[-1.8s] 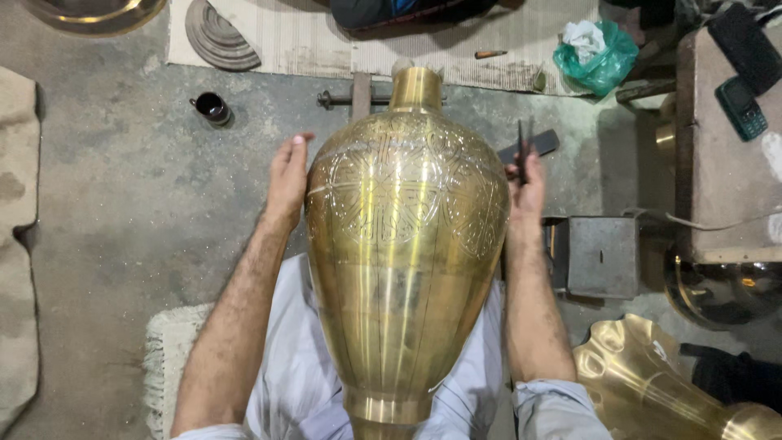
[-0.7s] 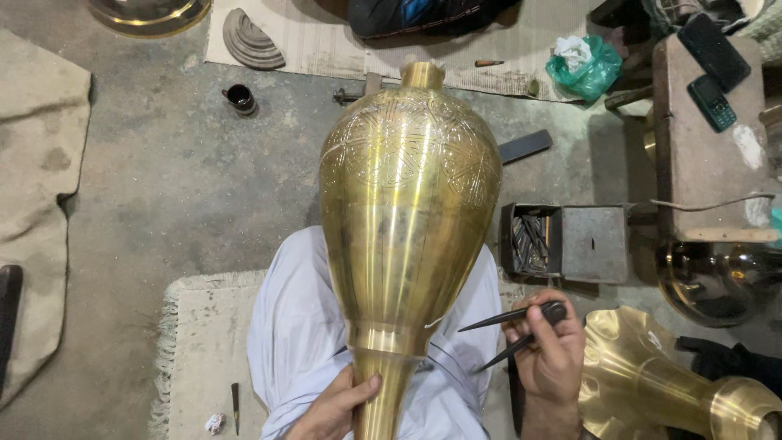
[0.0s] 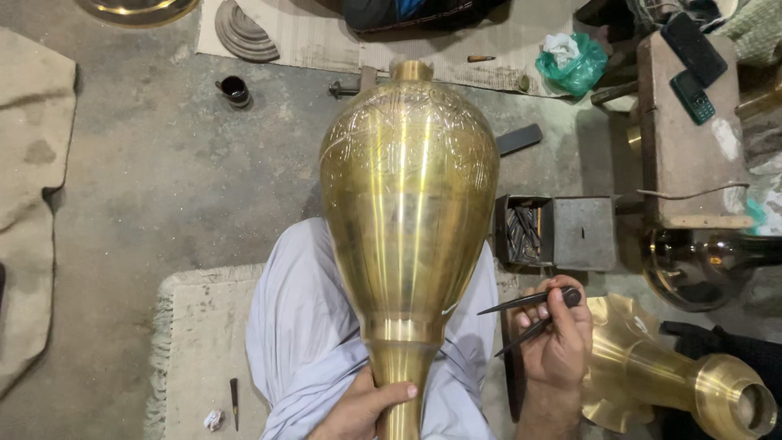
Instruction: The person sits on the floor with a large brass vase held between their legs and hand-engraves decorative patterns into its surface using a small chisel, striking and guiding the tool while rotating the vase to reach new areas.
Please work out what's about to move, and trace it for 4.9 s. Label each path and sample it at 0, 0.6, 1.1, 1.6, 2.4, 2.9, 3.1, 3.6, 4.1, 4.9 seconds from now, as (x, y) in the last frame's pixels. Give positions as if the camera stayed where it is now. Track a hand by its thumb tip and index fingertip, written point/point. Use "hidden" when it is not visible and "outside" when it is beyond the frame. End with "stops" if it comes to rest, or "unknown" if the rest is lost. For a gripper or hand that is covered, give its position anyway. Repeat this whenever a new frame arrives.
dark metal divider compass: (535, 314) (484, 303) (404, 346) (403, 352) (597, 197) (494, 116) (492, 117) (486, 78) (560, 58) (490, 184)
left hand: (413, 386)/(404, 357) (364, 353)/(359, 337) (409, 370)/(402, 366) (413, 374)/(408, 374) (309, 186)/(313, 195) (366, 27)/(390, 79) (362, 35)/(388, 83) (344, 64)/(389, 76) (324, 93)/(322, 85) (462, 202)/(475, 185)
right hand: (556, 293)/(556, 288) (491, 286)/(489, 281) (407, 345)/(404, 336) (402, 354)/(401, 346) (595, 189)/(605, 181) (471, 92)/(477, 75) (472, 94)/(476, 78) (474, 62)/(472, 53) (556, 55)/(565, 38) (494, 165)/(478, 160)

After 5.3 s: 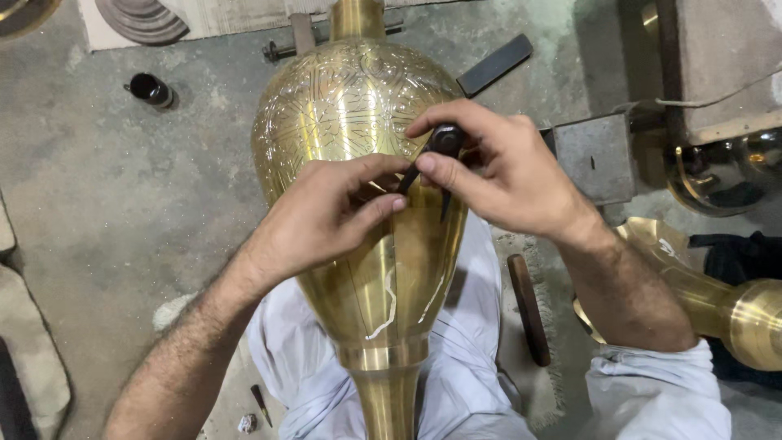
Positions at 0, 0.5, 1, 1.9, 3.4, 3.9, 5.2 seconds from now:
dark metal divider compass: (433, 165) (415, 168) (398, 196) hidden (399, 208) (416, 200) (390, 193)
left hand: (398, 208)/(406, 169) (395, 212)/(399, 185) (387, 227)/(386, 201) (371, 248)/(388, 223) (378, 237)/(392, 205) (395, 229)/(394, 205) (383, 236)/(391, 200)
right hand: (427, 163)/(417, 128) (407, 185)/(392, 139) (429, 203)/(380, 159) (414, 229)/(387, 208) (418, 204)/(386, 177) (439, 191)/(410, 163) (403, 204)/(385, 182)

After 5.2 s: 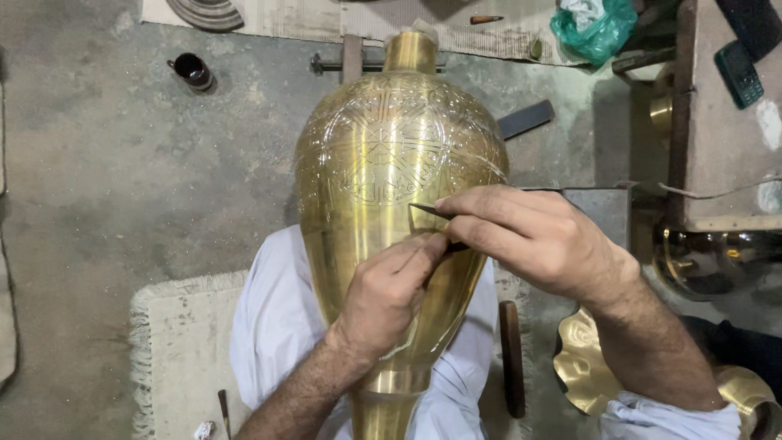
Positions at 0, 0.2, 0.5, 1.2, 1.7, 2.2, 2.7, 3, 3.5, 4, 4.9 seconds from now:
dark metal divider compass: (447, 229) (444, 225) (445, 222) (474, 233) (474, 242) (454, 232) (450, 224) (471, 239) (476, 238) (456, 259) (382, 259)
left hand: (424, 267)/(443, 235) (425, 266)/(441, 234) (426, 258)/(444, 230) (428, 265)/(446, 239) (430, 263)/(442, 242) (422, 264)/(441, 242) (418, 259)/(438, 232) (427, 266)/(441, 239) (430, 263)/(441, 237) (412, 270)/(445, 246) (272, 208)/(270, 191)
right hand: (465, 242)/(454, 218) (467, 240)/(455, 216) (462, 236)/(452, 214) (505, 238)/(488, 216) (507, 238)/(491, 210) (481, 251)/(473, 230) (465, 229)/(456, 207) (498, 245)/(480, 217) (511, 245)/(495, 207) (480, 306)/(443, 269) (406, 278)/(400, 260)

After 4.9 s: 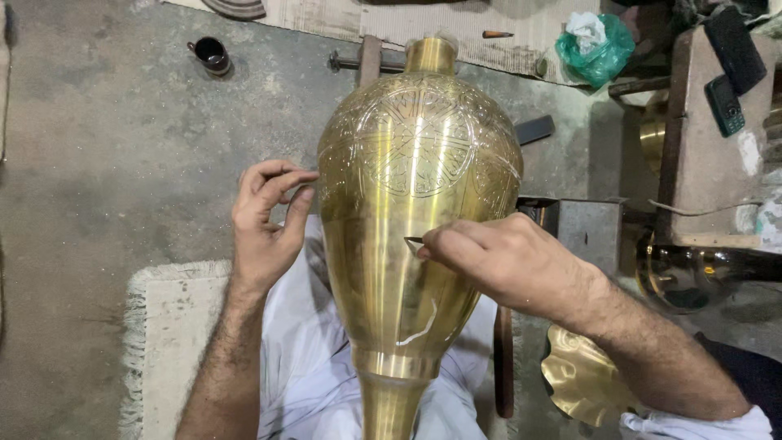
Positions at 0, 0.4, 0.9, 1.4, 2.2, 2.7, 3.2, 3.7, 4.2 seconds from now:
dark metal divider compass: (422, 243) (454, 260) (487, 240) (500, 239) (490, 223) (497, 227) (480, 209) stops
left hand: (309, 191)/(311, 175) (341, 201)/(347, 183) (443, 277)/(381, 189) (458, 256)/(395, 172) (457, 247)/(389, 168) stops
right hand: (443, 262)/(440, 244) (466, 277)/(471, 255) (488, 253)/(495, 225) (506, 254)/(516, 232) (493, 233)/(497, 206) (504, 236)/(512, 208) (482, 213)/(486, 194) stops

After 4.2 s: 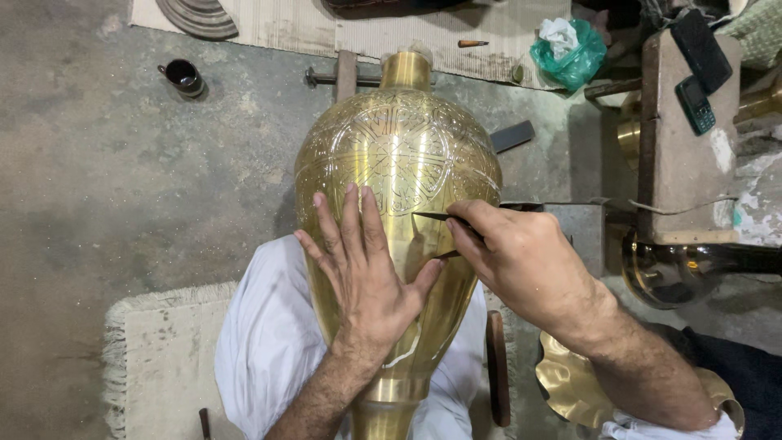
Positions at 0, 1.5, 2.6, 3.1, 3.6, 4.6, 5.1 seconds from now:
dark metal divider compass: (453, 232) (484, 271) (464, 242) (462, 239) (465, 245) (473, 257) (474, 250)
left hand: (440, 266)/(364, 192) (437, 279)/(459, 255) (431, 263)/(440, 233) (431, 262)/(437, 233) (410, 291)/(431, 265) (438, 274)/(452, 253) (440, 269)/(450, 247)
right hand: (453, 232)/(456, 215) (493, 312)/(486, 298) (502, 249)/(491, 212) (502, 247)/(488, 210) (478, 273)/(471, 256) (506, 260)/(489, 227) (513, 255)/(499, 219)

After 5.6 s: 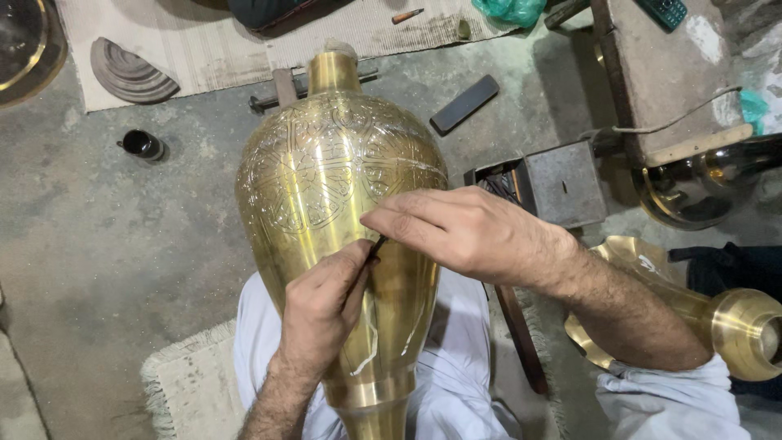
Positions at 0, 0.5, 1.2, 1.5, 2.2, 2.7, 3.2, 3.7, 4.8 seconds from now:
dark metal divider compass: (379, 242) (379, 242) (355, 230) (346, 230) (352, 260) (341, 261) (334, 253) (370, 226) (372, 218)
left hand: (367, 265)/(364, 242) (367, 266)/(364, 243) (370, 273)/(362, 241) (382, 278)/(366, 247) (380, 272)/(368, 265) (378, 277)/(364, 259) (370, 279)/(356, 257) (369, 278)/(364, 241) (366, 269)/(371, 239)
right hand: (402, 241)/(369, 211) (402, 240)/(369, 209) (373, 246)/(353, 230) (370, 253)/(358, 239) (402, 265)/(375, 257) (385, 275)/(329, 259) (368, 268)/(324, 250) (375, 230)/(364, 207) (371, 231)/(360, 205)

